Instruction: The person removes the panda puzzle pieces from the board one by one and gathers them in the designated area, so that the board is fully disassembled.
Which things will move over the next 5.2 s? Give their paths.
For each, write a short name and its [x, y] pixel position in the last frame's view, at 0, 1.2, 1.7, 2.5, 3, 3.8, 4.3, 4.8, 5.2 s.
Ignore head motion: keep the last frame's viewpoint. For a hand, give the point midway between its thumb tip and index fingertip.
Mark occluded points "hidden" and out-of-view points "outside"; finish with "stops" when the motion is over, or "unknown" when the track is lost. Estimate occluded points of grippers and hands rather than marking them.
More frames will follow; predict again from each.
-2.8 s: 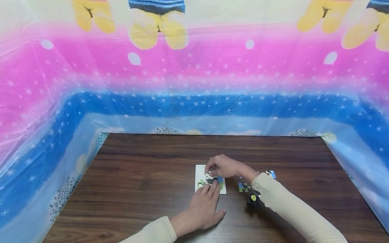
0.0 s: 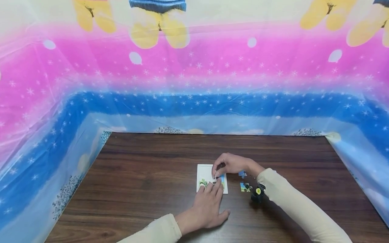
white and black center puzzle piece: [215, 177] [214, 176] [214, 176] [215, 169] [234, 167] [262, 188] stops
right hand: [209, 173] [209, 173] [208, 173] [210, 165] [227, 163] [252, 181] [250, 179] [229, 168] [218, 167]

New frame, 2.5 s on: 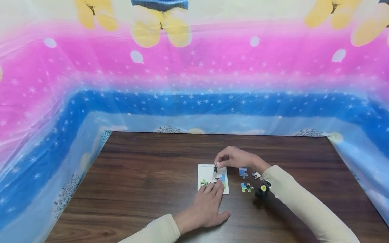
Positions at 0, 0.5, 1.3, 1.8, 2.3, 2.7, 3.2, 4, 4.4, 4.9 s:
white and black center puzzle piece: [216, 169] [236, 167] [263, 188] stops
right hand: [212, 164] [228, 163] [254, 181] [251, 179] [231, 168] [219, 167] [214, 171] [214, 173] [214, 172] [220, 168]

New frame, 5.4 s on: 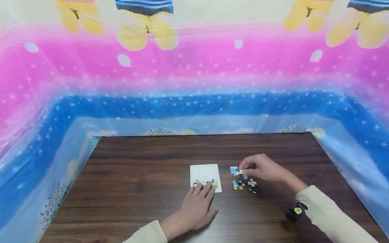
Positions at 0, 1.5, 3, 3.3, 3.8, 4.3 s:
blue and black edge puzzle piece: [242, 175] [269, 185] hidden [270, 185] stops
right hand: [234, 169] [255, 175] [193, 175] [191, 178] stops

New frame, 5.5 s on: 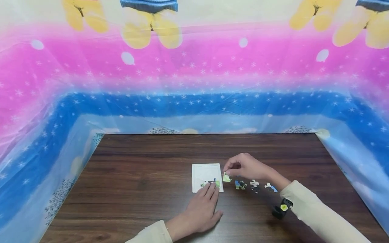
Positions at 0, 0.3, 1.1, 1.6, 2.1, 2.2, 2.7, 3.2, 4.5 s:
green corner puzzle piece with black curve: [227, 178] [238, 186] [244, 201] stops
black, white and green edge puzzle piece: [205, 184] [205, 184] [205, 184] [205, 184] [205, 184] [205, 184] [207, 185] [207, 184] [217, 174]
right hand: [220, 170] [229, 178] [235, 193] [232, 181] [212, 172] [208, 172] [197, 178] [199, 179] [209, 168]

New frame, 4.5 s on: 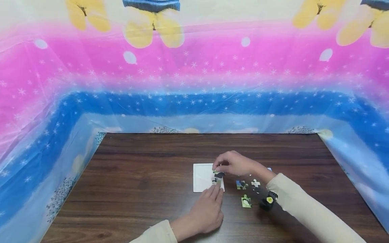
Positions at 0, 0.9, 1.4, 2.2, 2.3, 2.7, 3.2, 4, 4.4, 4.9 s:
black, white and green edge puzzle piece: [218, 174] [260, 197] [260, 202] stops
left hand: [217, 195] [216, 194] [211, 191] [204, 193] stops
right hand: [210, 168] [248, 188] [249, 194] [228, 177] [225, 176] [213, 174] [210, 178] [210, 180] stops

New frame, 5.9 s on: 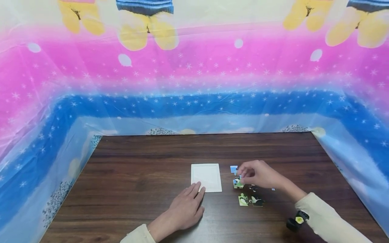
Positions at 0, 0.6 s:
green and white corner puzzle piece: [238, 182] [268, 191]
right hand: [233, 176] [259, 182]

